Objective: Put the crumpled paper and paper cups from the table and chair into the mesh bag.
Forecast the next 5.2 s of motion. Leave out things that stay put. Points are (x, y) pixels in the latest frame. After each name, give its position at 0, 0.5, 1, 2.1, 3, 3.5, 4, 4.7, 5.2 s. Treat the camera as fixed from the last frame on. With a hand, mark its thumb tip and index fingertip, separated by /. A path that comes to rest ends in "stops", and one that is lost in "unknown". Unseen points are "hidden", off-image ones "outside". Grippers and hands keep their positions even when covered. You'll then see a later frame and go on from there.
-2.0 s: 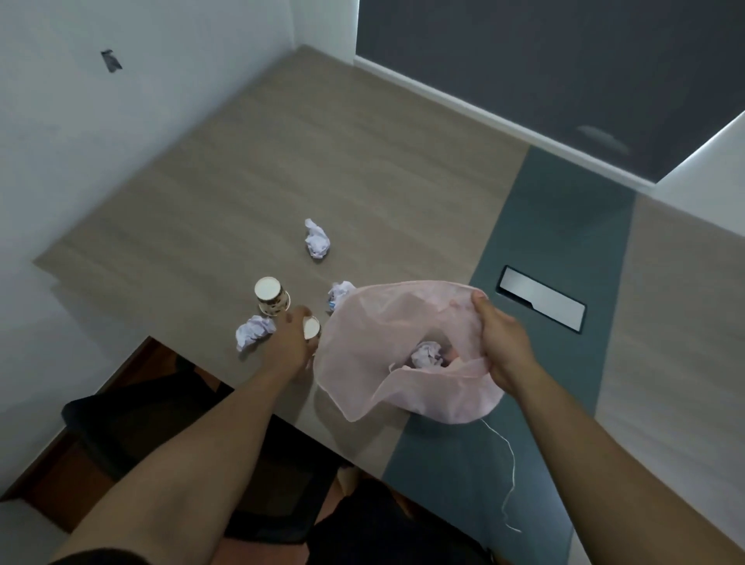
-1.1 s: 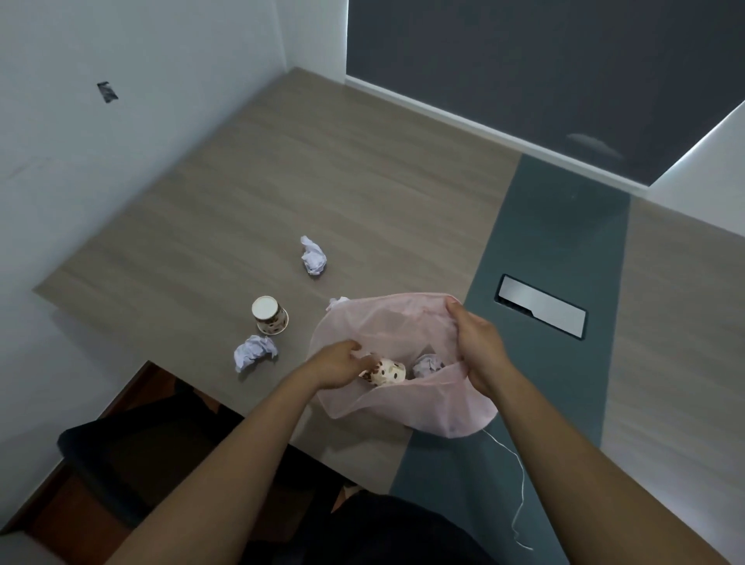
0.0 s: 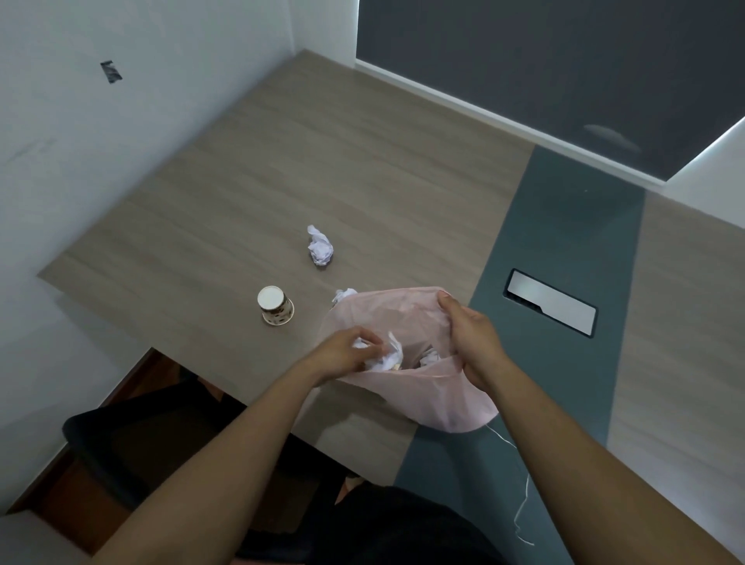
pink mesh bag: (413, 367) (416, 363) (419, 364) (420, 358) (404, 346) (423, 357) (417, 325) (401, 312) (393, 322)
patterned paper cup: (380, 362) (381, 362) (382, 358) hidden (379, 348) (376, 335) (374, 323) (344, 301) (343, 324)
crumpled white paper: (343, 296) (343, 296) (350, 306) (408, 340) hidden hidden hidden hidden hidden
crumpled white paper: (319, 247) (319, 247) (319, 247) (319, 247) (333, 266) (410, 314) hidden hidden hidden
left hand: (389, 349)/(381, 347) (378, 305)/(373, 323) (350, 325)/(348, 300) (403, 351)/(406, 341) (336, 279)/(338, 280) (399, 316)/(403, 308) (366, 323)/(364, 310) (344, 346)/(335, 279) (298, 279)/(287, 273)
right hand: (440, 295)/(426, 310) (460, 301)/(447, 314) (469, 304)/(455, 318) (457, 268)/(441, 279) (442, 260)/(426, 272) (450, 262)/(437, 274) (462, 238)/(444, 251) (503, 274)/(486, 286) (498, 284)/(481, 295)

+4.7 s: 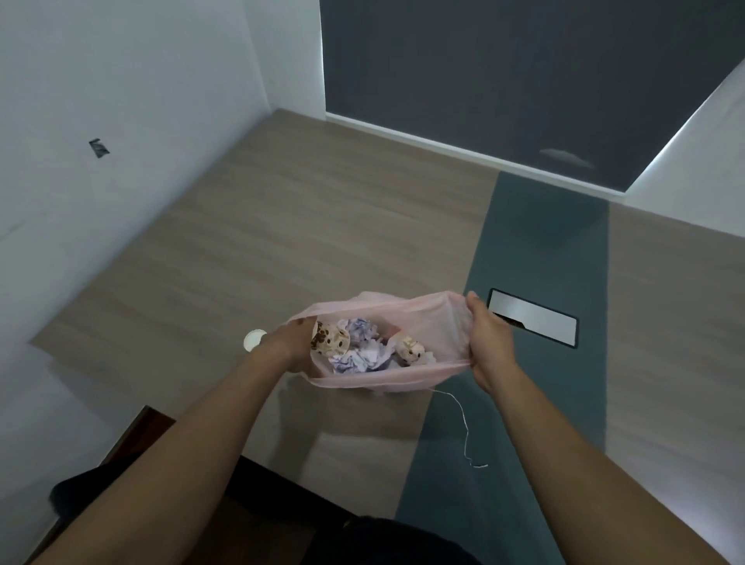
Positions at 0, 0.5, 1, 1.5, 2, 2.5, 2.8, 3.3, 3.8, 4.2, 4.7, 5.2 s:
pink mesh bag: (384, 343) (376, 354) (372, 358) (358, 358) (360, 358) (330, 368) (321, 366) stops
patterned paper cup: (329, 338) (330, 360) (326, 368) (325, 365) (325, 361) (284, 362) stops
patterned paper cup: (255, 341) (266, 355) (276, 317) (366, 353) (370, 377) (331, 392) (323, 421) hidden hidden hidden hidden hidden
black office chair: (151, 495) (151, 495) (151, 495) (151, 495) (151, 495) (151, 495) (151, 495) (214, 562) (210, 550) (206, 563) outside outside
left hand: (327, 383)/(315, 318) (280, 321)/(270, 316) (272, 322)/(258, 316) (350, 347)/(347, 348) (303, 396)/(287, 362) (248, 406)/(254, 387) (173, 501)/(196, 480) outside/(180, 550) outside/(174, 541) outside outside outside
right hand: (467, 297)/(453, 310) (465, 307)/(451, 319) (454, 304)/(439, 315) (419, 294)/(401, 303) (426, 318)/(411, 332) (391, 376)/(380, 382) (380, 451)/(370, 437) outside outside outside outside outside

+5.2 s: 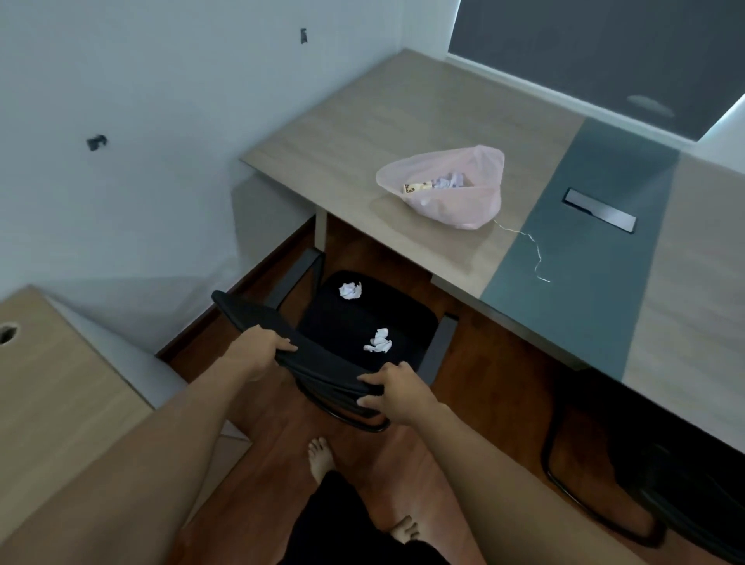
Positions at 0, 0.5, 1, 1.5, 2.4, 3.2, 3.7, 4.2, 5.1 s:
pink mesh bag: (449, 186) (449, 186) (449, 186) (439, 197) (335, 223) (310, 268) (316, 274) (333, 288) (344, 297)
patterned paper cup: (418, 186) (418, 186) (418, 186) (412, 188) (322, 221) hidden hidden hidden hidden
crumpled white paper: (378, 341) (378, 341) (378, 341) (378, 341) (378, 341) (378, 341) (376, 338) (355, 266) hidden
left hand: (264, 358)/(294, 346) (313, 323)/(306, 332) (367, 201)/(377, 211) (428, 190)/(426, 207) (294, 204)/(297, 226) (263, 266)/(278, 279) (277, 274)/(291, 283) (305, 295)/(321, 305) (293, 301)/(309, 300)
right hand: (359, 398)/(360, 373) (381, 322)/(390, 338) (425, 161)/(422, 170) (448, 165)/(449, 156) (361, 197)/(360, 212) (376, 314)/(379, 314) (381, 342)/(378, 337) (354, 269)/(354, 261) (348, 263)/(347, 263)

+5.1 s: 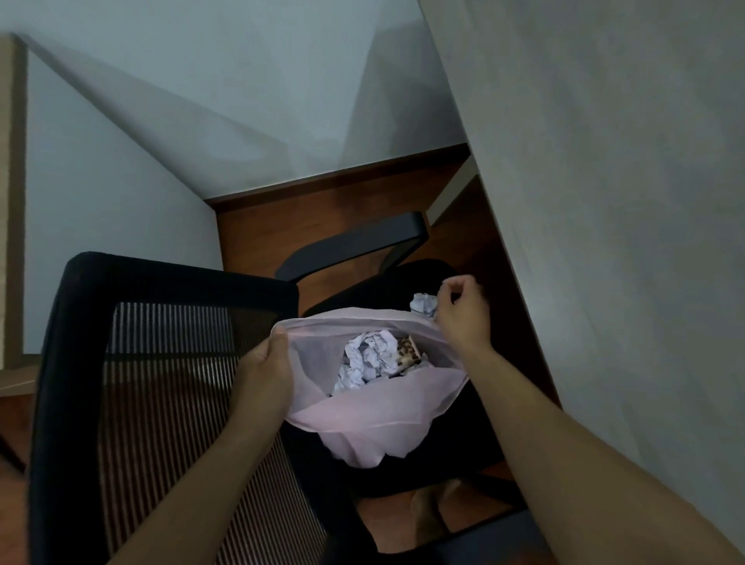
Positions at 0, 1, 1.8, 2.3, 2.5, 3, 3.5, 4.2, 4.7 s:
pink mesh bag: (370, 382) (366, 379) (362, 397) (599, 292) outside outside outside stops
black office chair: (285, 437) (285, 437) (285, 437) (285, 437) (285, 437) (285, 437) (285, 437) (303, 450) (295, 440)
crumpled white paper: (424, 305) (440, 301) hidden hidden hidden hidden hidden hidden hidden
left hand: (279, 324)/(303, 344) (298, 346)/(320, 378) unknown
right hand: (446, 287)/(446, 285) (436, 315)/(456, 306) (560, 436)/(565, 429) outside outside outside outside outside outside

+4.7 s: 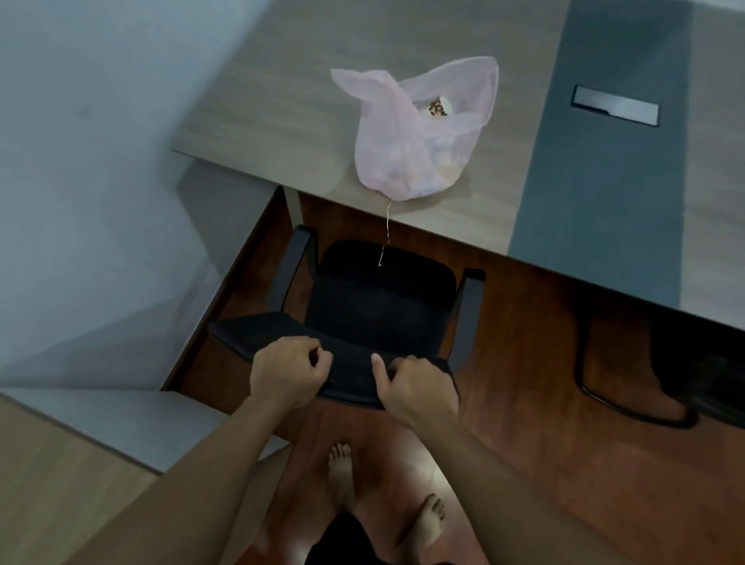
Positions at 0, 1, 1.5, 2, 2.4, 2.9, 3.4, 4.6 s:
pink mesh bag: (417, 130) (417, 130) (417, 130) (417, 130) (414, 129) (349, 62) (126, 63) outside
black office chair: (355, 338) (346, 246) (357, 219) (368, 215) (368, 215) (368, 215) (368, 215) hidden
left hand: (322, 348)/(306, 371) (337, 225)/(320, 239) (349, 189)/(332, 203) (348, 134)/(353, 168) (367, 94)/(373, 91) (247, 22)/outside outside outside
right hand: (376, 356)/(397, 387) (381, 234)/(392, 256) (392, 197)/(403, 223) (444, 132)/(458, 150) (478, 46)/(477, 58) outside outside outside

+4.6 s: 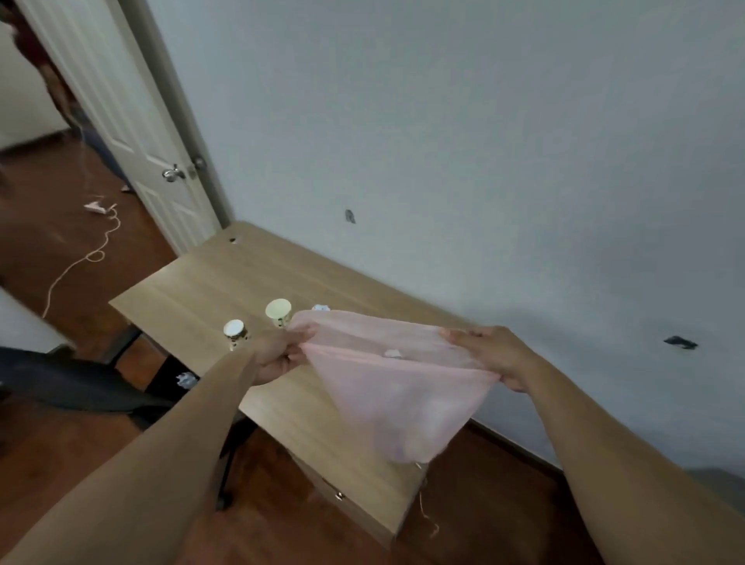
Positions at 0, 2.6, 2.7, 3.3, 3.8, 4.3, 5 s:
pink mesh bag: (396, 379) (335, 373) (334, 371) (335, 380) (335, 371) (316, 347) (299, 348)
crumpled white paper: (321, 308) (321, 308) (321, 308) (320, 336) (318, 352) hidden hidden
left hand: (314, 333)/(313, 332) (316, 349)/(315, 356) (319, 323)/(314, 332) (313, 333)/(319, 329) (312, 334)/(328, 335) (295, 318)/(301, 327) (237, 333)/(232, 321)
right hand: (442, 332)/(448, 344) (365, 317)/(370, 319) (361, 315)/(368, 320) (380, 343)/(387, 342) (375, 320)/(382, 320) (333, 274)/(340, 288) (318, 276)/(319, 281)

